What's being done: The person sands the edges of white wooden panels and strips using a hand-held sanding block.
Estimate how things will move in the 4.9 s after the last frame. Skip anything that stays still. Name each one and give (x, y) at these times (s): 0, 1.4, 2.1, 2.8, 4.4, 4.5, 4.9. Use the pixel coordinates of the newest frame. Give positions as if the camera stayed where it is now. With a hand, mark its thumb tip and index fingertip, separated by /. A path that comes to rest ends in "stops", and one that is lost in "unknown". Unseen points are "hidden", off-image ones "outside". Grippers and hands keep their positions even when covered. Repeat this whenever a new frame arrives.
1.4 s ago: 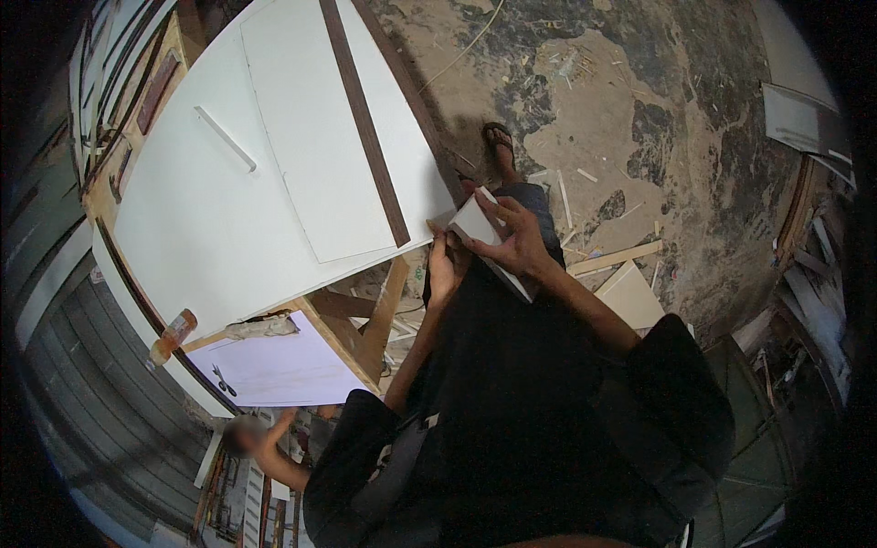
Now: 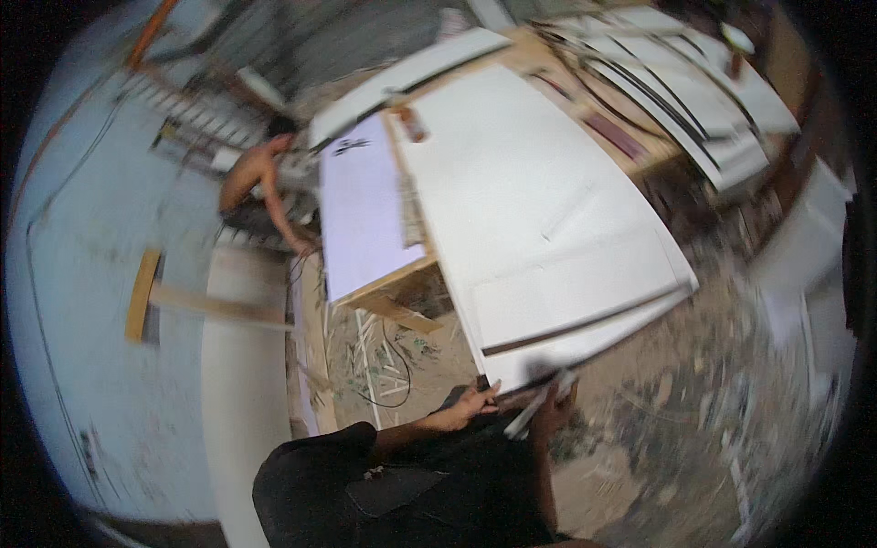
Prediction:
white sanding block: (536, 406) (519, 421) (494, 430) (659, 330) (510, 415) (503, 417) (509, 435)
left hand: (501, 381)/(494, 383) (531, 394)/(537, 401) (508, 410)/(515, 406) (494, 392)/(495, 402) (497, 392)/(481, 343) (498, 392)/(484, 342) (504, 359)/(486, 294)
right hand: (562, 381)/(581, 375) (538, 400)/(550, 397) (515, 412)/(532, 411) (666, 312)/(677, 319) (528, 392)/(552, 395) (519, 395)/(542, 399) (531, 422)/(543, 417)

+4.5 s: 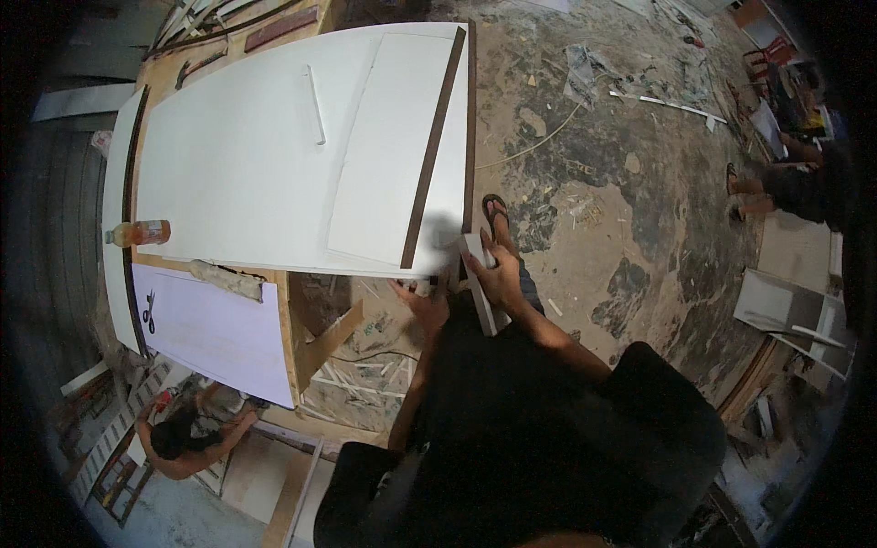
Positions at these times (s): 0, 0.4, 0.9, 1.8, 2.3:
white sanding block: (482, 282) (504, 285) (482, 200) (446, 181) (451, 174)
small white panel with brown edge strip: (396, 148) (396, 148) (390, 144) (379, 159) (375, 165)
left hand: (453, 277)/(391, 268) (419, 255)/(341, 241) (407, 258)/(330, 221) (373, 227)/(363, 247) (359, 220)/(369, 238)
right hand: (466, 256)/(482, 235) (501, 256)/(500, 243) (483, 151)/(449, 165) (442, 145)/(436, 157) (444, 117)/(429, 136)

